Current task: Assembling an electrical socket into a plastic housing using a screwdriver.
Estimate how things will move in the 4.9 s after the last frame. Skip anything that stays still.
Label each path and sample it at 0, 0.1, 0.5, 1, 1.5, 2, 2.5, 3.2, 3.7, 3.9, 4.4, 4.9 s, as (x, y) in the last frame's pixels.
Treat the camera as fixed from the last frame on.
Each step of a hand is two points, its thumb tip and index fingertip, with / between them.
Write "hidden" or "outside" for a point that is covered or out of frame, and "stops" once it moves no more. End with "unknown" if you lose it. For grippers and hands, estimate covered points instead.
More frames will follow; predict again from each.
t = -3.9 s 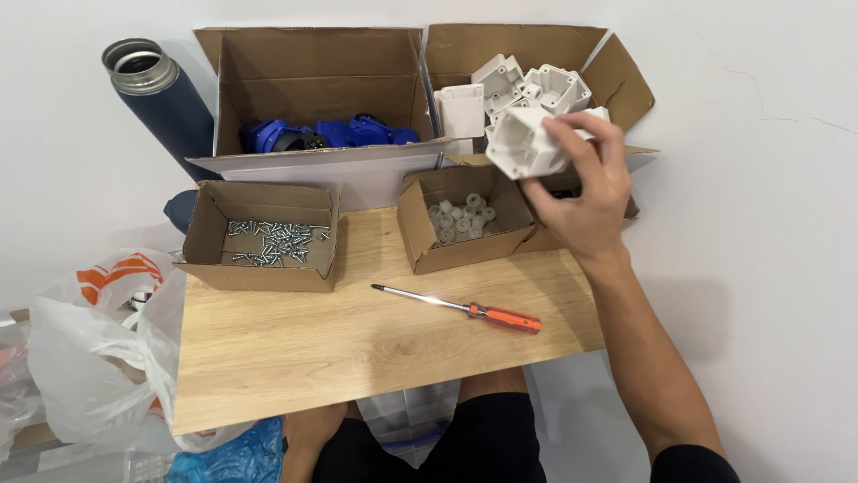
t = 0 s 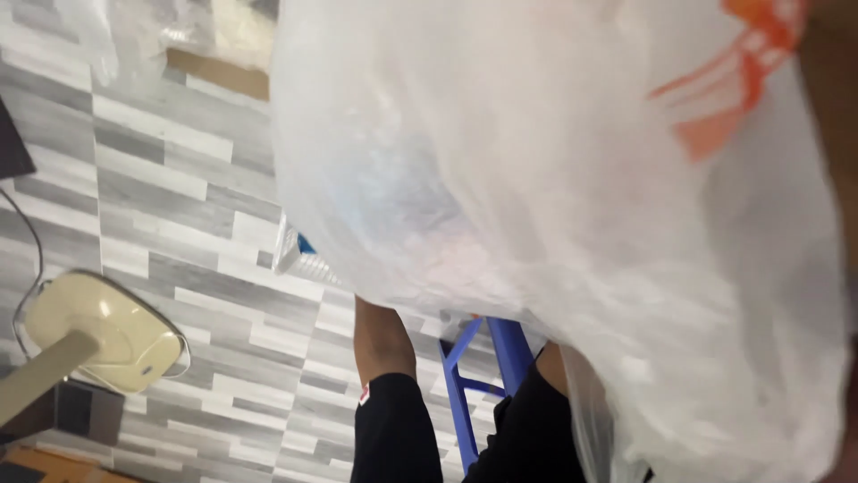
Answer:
white socket housing with blue lid: hidden hidden (438, 214) outside hidden outside outside outside outside outside outside outside
left hand: (391, 194)/(360, 179) (406, 206)/(376, 189) (451, 225)/(430, 198) outside unknown

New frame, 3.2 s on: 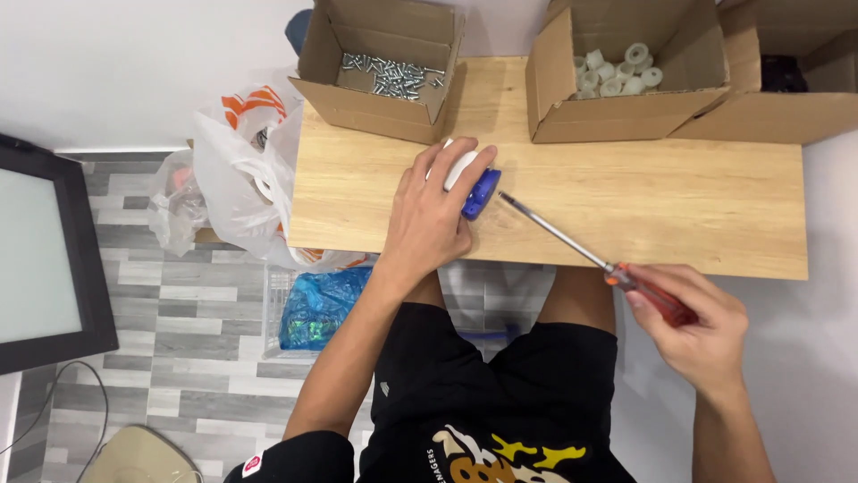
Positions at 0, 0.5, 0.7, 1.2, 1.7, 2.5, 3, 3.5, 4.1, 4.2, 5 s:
orange-handled screwdriver: (610, 271) (585, 275) (583, 279) (579, 285) (591, 276) (598, 271) stops
right hand: (629, 291)/(633, 270) (603, 300)/(610, 276) (605, 302)/(607, 279) (592, 313)/(591, 282) (626, 293)/(610, 279) (618, 306)/(634, 287) (625, 305)/(636, 292) (639, 297)/(649, 282) (637, 303)/(652, 288) (634, 309)/(654, 297) (646, 287)/(633, 283)

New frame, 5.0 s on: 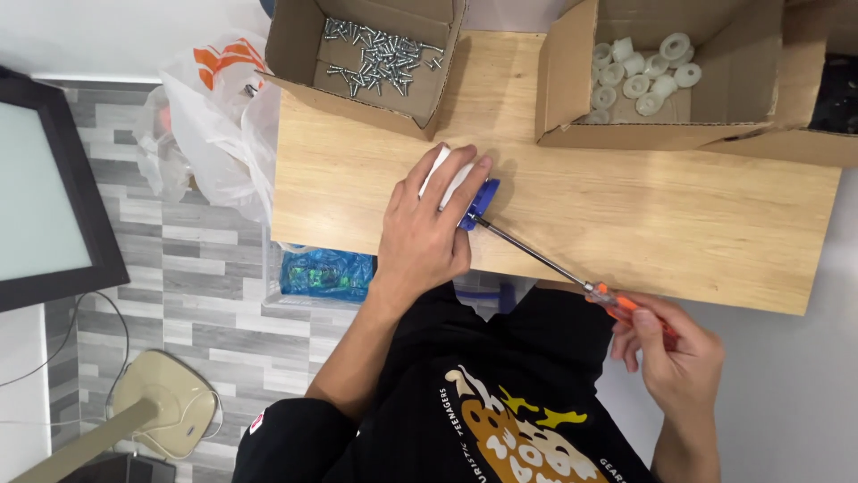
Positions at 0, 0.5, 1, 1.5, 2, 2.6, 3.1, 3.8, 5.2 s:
white socket housing with blue lid: (461, 189) (454, 186) (433, 189) (461, 200) (470, 189) (454, 194) stops
orange-handled screwdriver: (593, 290) (594, 304) (658, 289) (614, 273) (622, 270) (613, 264) (615, 271) (614, 270) (606, 277)
small silver screw: hidden (488, 229) (551, 210) hidden hidden hidden hidden hidden hidden
left hand: (448, 225)/(485, 159) (439, 217)/(475, 160) (427, 231)/(431, 176) (409, 183)/(443, 162) (469, 197)/(458, 155) (488, 218)/(465, 168) (487, 225)/(471, 176) stops
right hand: (639, 312)/(627, 303) (643, 325)/(628, 321) (683, 335)/(705, 340) (645, 318)/(667, 320) (664, 313)/(691, 306) (665, 306)/(682, 294) (685, 289)/(650, 325) (637, 310)/(669, 296) (646, 313)/(651, 288)

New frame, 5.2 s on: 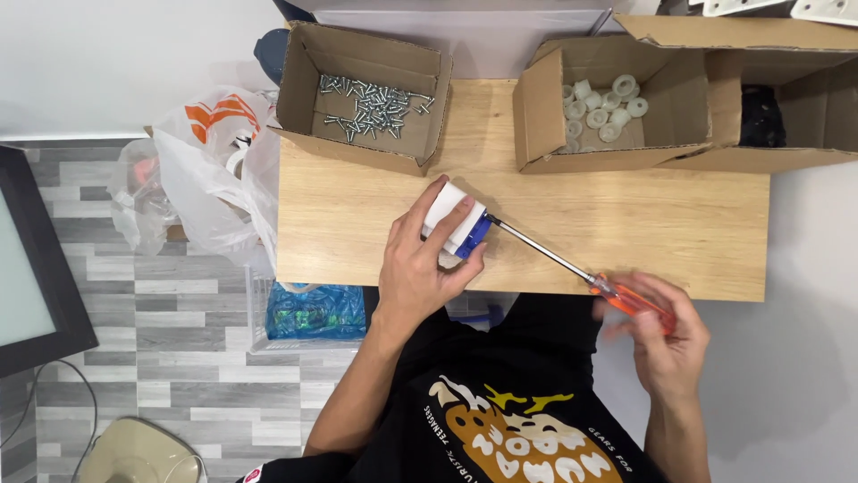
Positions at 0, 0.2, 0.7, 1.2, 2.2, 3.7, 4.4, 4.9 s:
small silver screw: hidden hidden hidden (489, 217) (490, 217) (485, 213) (496, 237) hidden
left hand: (482, 243)/(470, 201) (483, 244)/(470, 201) (482, 243)/(471, 201) (482, 243)/(471, 200) (483, 242)/(470, 200) (480, 244)/(468, 202) (495, 238)/(494, 209) (493, 230)/(494, 231)
right hand: (634, 311)/(635, 288) (641, 298)/(625, 298) (645, 300)/(631, 280) (627, 310)/(639, 293) (633, 310)/(644, 291) (640, 313)/(633, 293) (659, 313)/(646, 296) (656, 310)/(645, 294)

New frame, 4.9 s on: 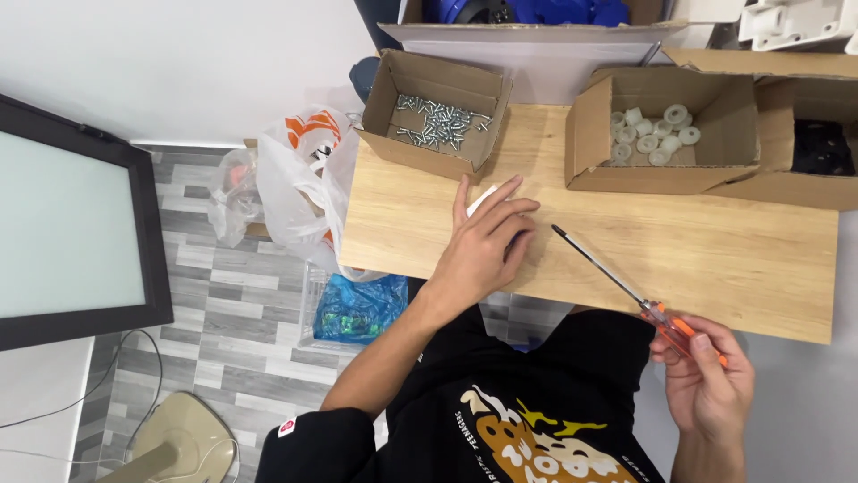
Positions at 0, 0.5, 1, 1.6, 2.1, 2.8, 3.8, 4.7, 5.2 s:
white socket housing with blue lid: (492, 215) (495, 224) (497, 236) (490, 237) (491, 241) (489, 249) stops
orange-handled screwdriver: (646, 307) (656, 309) (660, 313) (624, 326) (618, 323) (622, 317) stops
left hand: (532, 234)/(532, 235) (475, 161)/(473, 124) (503, 270)/(503, 227) (504, 244)/(507, 219) (505, 245)/(509, 224) (503, 254)/(512, 235) stops
right hand: (697, 340)/(686, 322) (707, 341)/(694, 324) (710, 349)/(700, 332) (674, 351)/(669, 337) (670, 345)/(662, 331) (662, 344)/(665, 321) (667, 323)/(658, 307) (683, 321)/(673, 316) (685, 319)/(658, 315)

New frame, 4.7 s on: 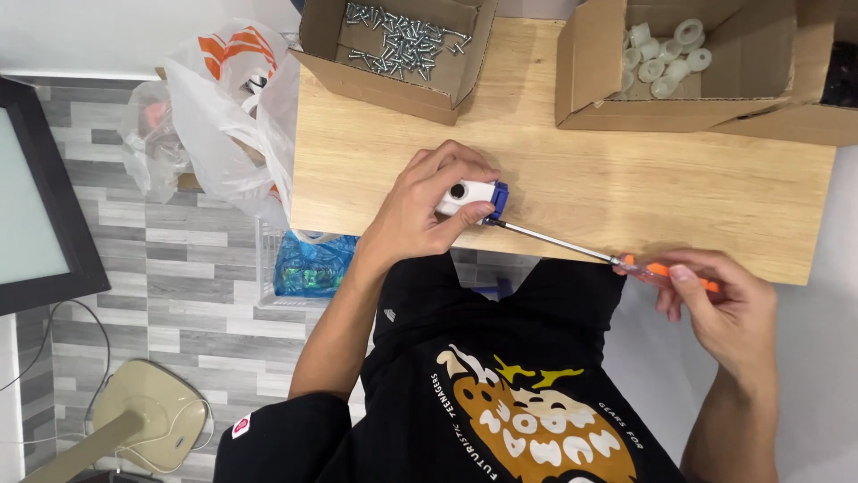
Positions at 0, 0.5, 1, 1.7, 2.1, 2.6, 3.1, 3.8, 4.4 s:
orange-handled screwdriver: (618, 262) (613, 265) (619, 252) (614, 258) (624, 255) (619, 261) (614, 263) (608, 269) (673, 234)
small silver screw: hidden hidden hidden hidden (484, 220) (485, 222) (481, 223) (480, 221) (537, 149)
left hand: (493, 207)/(497, 179) (493, 207)/(496, 179) (492, 204)/(494, 178) (490, 204)/(493, 178) (489, 203)/(491, 179) (491, 204)/(492, 178) (492, 204)/(492, 178) (490, 200)/(490, 169) (493, 203)/(488, 162)
right hand: (677, 269)/(665, 264) (681, 268)/(649, 263) (689, 270)/(685, 255) (686, 275)/(672, 260) (683, 275)/(692, 258) (692, 266)/(671, 271) (667, 279)/(656, 259) (659, 297)/(662, 273) (729, 270)/(729, 247)

